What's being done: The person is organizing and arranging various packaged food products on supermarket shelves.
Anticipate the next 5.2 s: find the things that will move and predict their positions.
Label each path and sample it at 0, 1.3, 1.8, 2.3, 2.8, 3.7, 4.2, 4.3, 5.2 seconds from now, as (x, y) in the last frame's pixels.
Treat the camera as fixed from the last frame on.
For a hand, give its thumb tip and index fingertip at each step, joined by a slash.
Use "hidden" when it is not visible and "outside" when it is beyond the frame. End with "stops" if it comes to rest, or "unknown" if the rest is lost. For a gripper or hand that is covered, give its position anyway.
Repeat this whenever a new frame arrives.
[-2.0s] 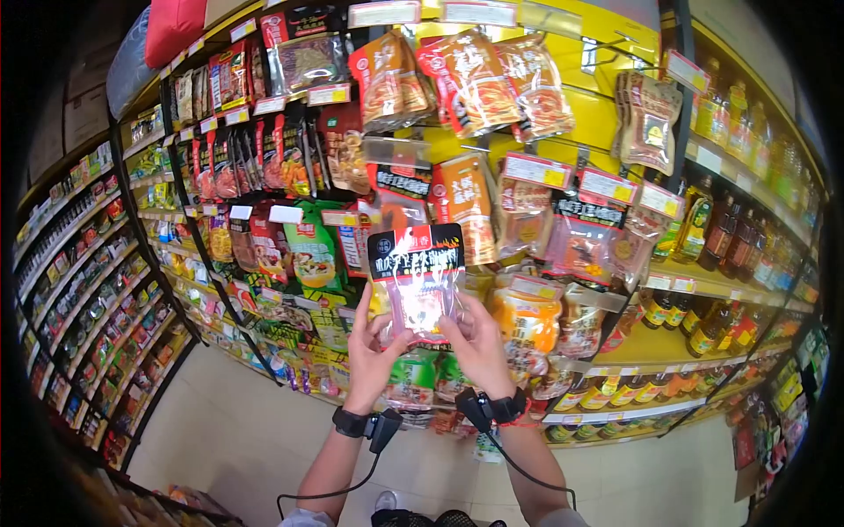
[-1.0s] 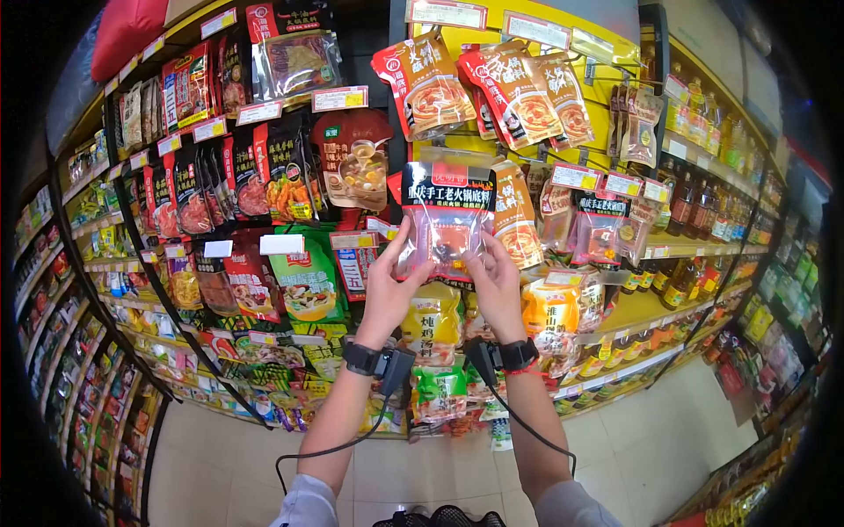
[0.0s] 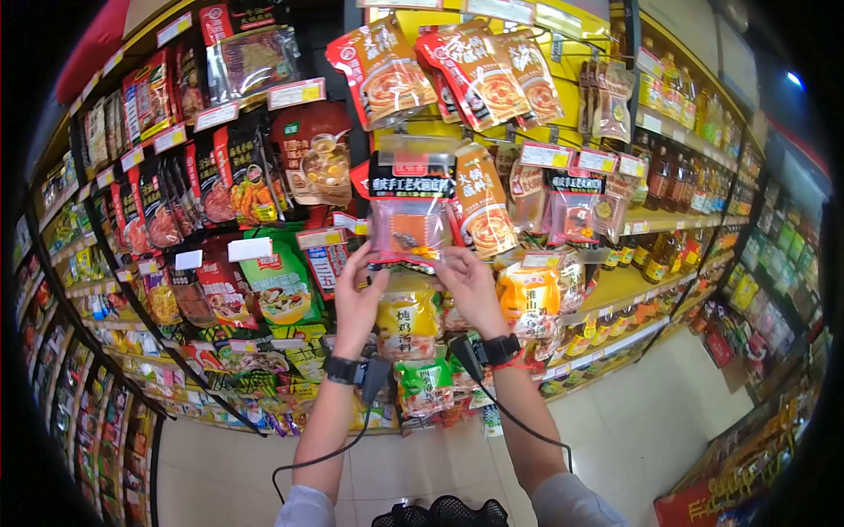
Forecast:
clear hot pot base packet with black header: (574, 207) (580, 206) (584, 205) (561, 269) (541, 286) (412, 251) (410, 212) stops
left hand: (385, 272)/(369, 241) (570, 236)/(562, 219) (567, 237)/(562, 224) (543, 308)/(537, 297) (526, 334)/(515, 310) (407, 301)/(384, 258) (394, 251)/(375, 211) (394, 250)/(375, 211) (389, 269)/(374, 237)
right hand: (439, 264)/(441, 251) (586, 233)/(595, 221) (588, 226)/(587, 217) (566, 296)/(567, 282) (551, 318)/(551, 300) (439, 274)/(438, 258) (430, 234)/(432, 221) (430, 234)/(432, 221) (434, 270)/(449, 249)

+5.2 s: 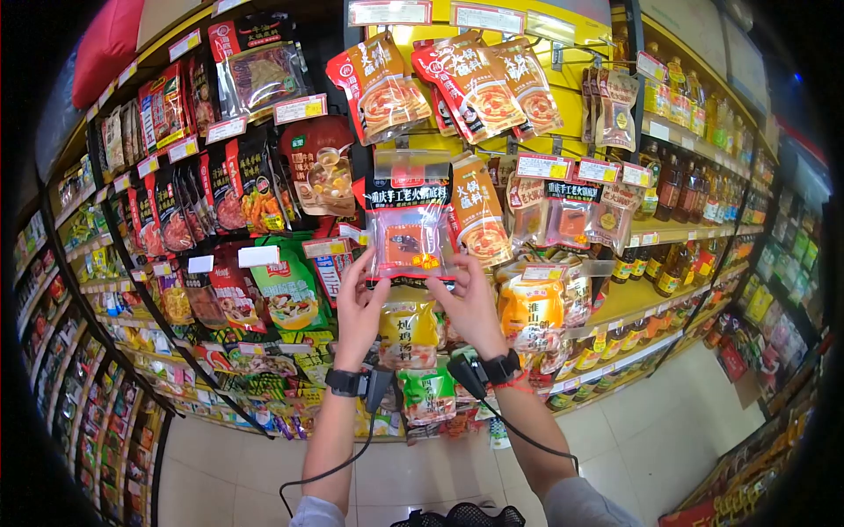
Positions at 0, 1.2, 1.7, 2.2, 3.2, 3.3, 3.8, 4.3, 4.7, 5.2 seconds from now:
clear hot pot base packet with black header: (570, 213) (571, 210) (574, 210) (579, 219) (556, 285) (543, 284) (407, 272) (405, 223) stops
left hand: (386, 278)/(374, 246) (558, 240)/(545, 222) (560, 240)/(550, 222) (552, 241)/(548, 225) (523, 328)/(521, 304) (505, 335)/(500, 308) (377, 320)/(352, 280) (368, 250)/(360, 214) stops
right hand: (430, 279)/(446, 259) (573, 240)/(590, 220) (572, 241)/(585, 222) (589, 245)/(605, 219) (568, 322)/(591, 268) (558, 326)/(581, 266) (435, 316)/(456, 242) (424, 261)/(457, 205) (423, 248)/(455, 194) (424, 248)/(456, 199)

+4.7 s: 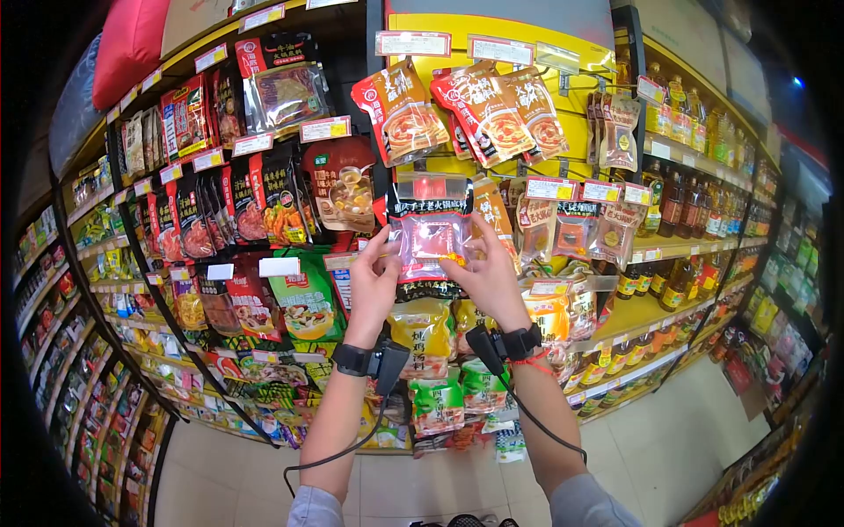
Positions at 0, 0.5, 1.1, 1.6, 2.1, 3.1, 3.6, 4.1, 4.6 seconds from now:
beige beef tallow hot pot base packet: (535, 227) (535, 227) (535, 227) (535, 227) (535, 227) (535, 227) (535, 227) (543, 224) (563, 240)
left hand: (397, 254)/(390, 223) (398, 259)/(392, 227) (377, 280)/(372, 268) (376, 482)/(376, 484) (393, 519)/(395, 523) (460, 456)/(461, 455) (555, 264)/(551, 241) (544, 244)/(537, 228) (555, 265)/(542, 243)
right hand: (445, 262)/(475, 214) (446, 262)/(475, 218) (494, 298)/(504, 283) (534, 486)/(531, 488) outside (575, 446)/(573, 442) (565, 257)/(569, 236) (544, 248)/(551, 232) (565, 263)/(564, 241)

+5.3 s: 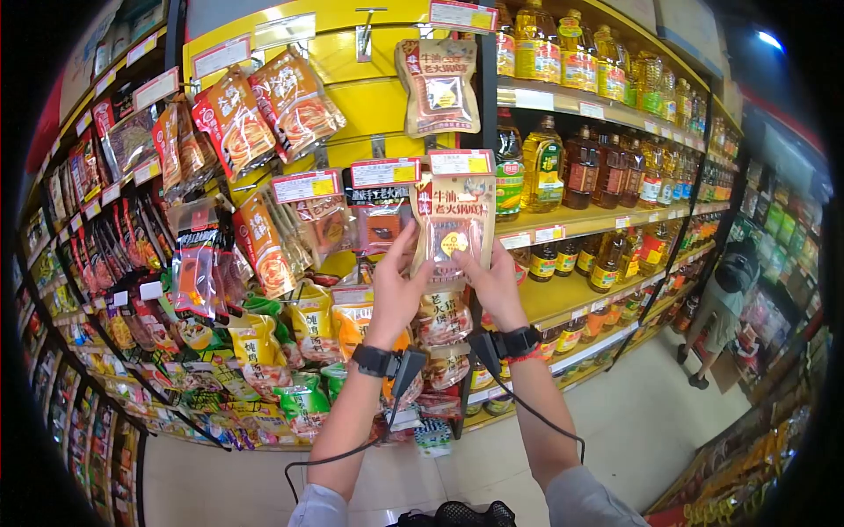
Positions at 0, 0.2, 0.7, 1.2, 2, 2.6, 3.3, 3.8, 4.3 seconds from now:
beige beef tallow hot pot base packet: (455, 227) (458, 210) (454, 225) (469, 232) (462, 208) (458, 213) (447, 225) (456, 218) (456, 218)
left hand: (434, 260)/(416, 218) (438, 244)/(425, 204) (432, 254)/(421, 217) (439, 214)/(435, 186) (436, 180)/(438, 152) (451, 188)/(455, 149) (429, 265)/(433, 239) (369, 492)/(370, 491) unknown
right hand: (459, 253)/(465, 234) (462, 233)/(468, 215) (457, 243)/(463, 229) (474, 254)/(479, 234) (466, 224)/(471, 212) (462, 222)/(462, 212) (473, 272)/(481, 254) (515, 462)/(512, 464) unknown

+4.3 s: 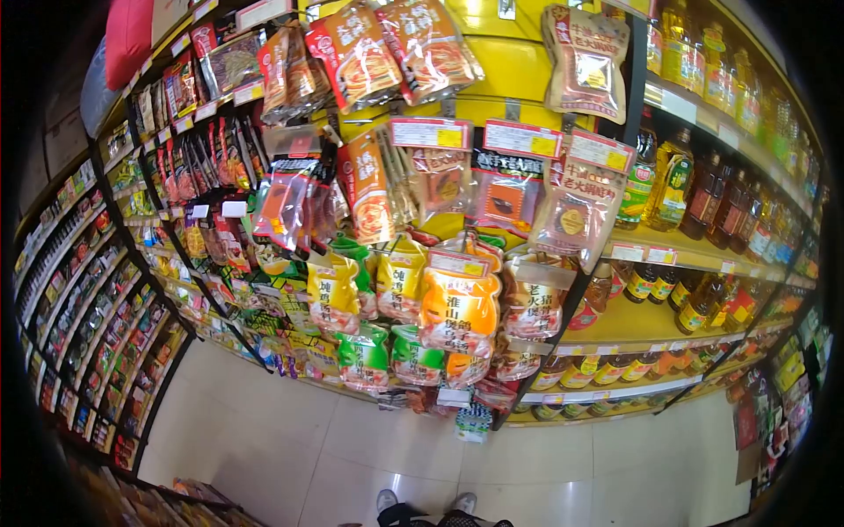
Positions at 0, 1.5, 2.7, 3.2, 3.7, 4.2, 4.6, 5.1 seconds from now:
clear hot pot base packet with black header: (283, 198) (290, 187) (473, 263) (530, 229) (539, 215) (520, 198) stops

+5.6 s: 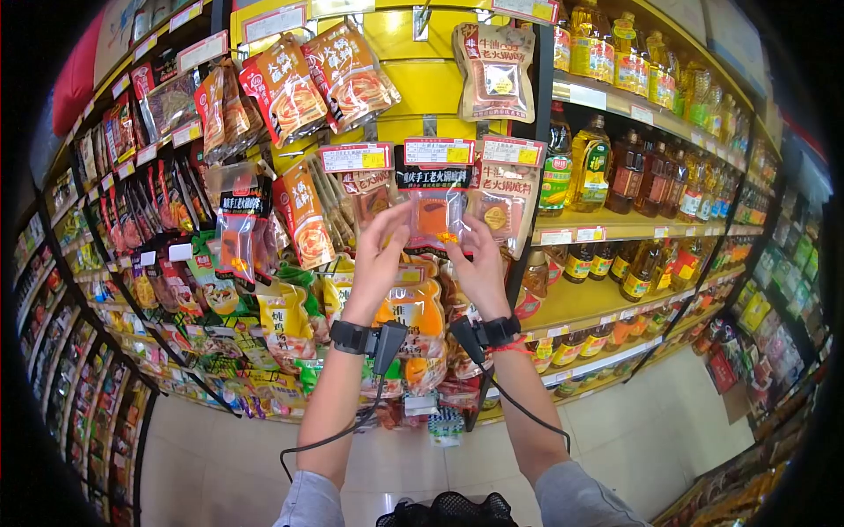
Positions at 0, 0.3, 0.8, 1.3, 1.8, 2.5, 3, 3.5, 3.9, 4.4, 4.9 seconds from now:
clear hot pot base packet with black header: (239, 232) (239, 232) (239, 232) (242, 234) (236, 241) (375, 260) (469, 243) (455, 219) (445, 202) (444, 202) (437, 209)
left hand: (405, 223)/(412, 203) (368, 268)/(372, 263) (217, 275)/(213, 267) (232, 266)/(220, 242) (236, 281)/(221, 255) (355, 295)/(343, 283) (421, 195)/(425, 183) (418, 157)/(423, 135) (416, 160)/(420, 131) (417, 171)/(422, 139) (423, 217)/(424, 185)
right hand: (450, 240)/(465, 213) (448, 265)/(467, 239) (275, 284)/(276, 253) (250, 276)/(271, 219) (252, 275)/(264, 221) (386, 300)/(418, 251) (479, 277)/(507, 234) (472, 254)/(497, 210) (454, 228)/(481, 187) (454, 230)/(479, 193) (451, 248)/(466, 220)

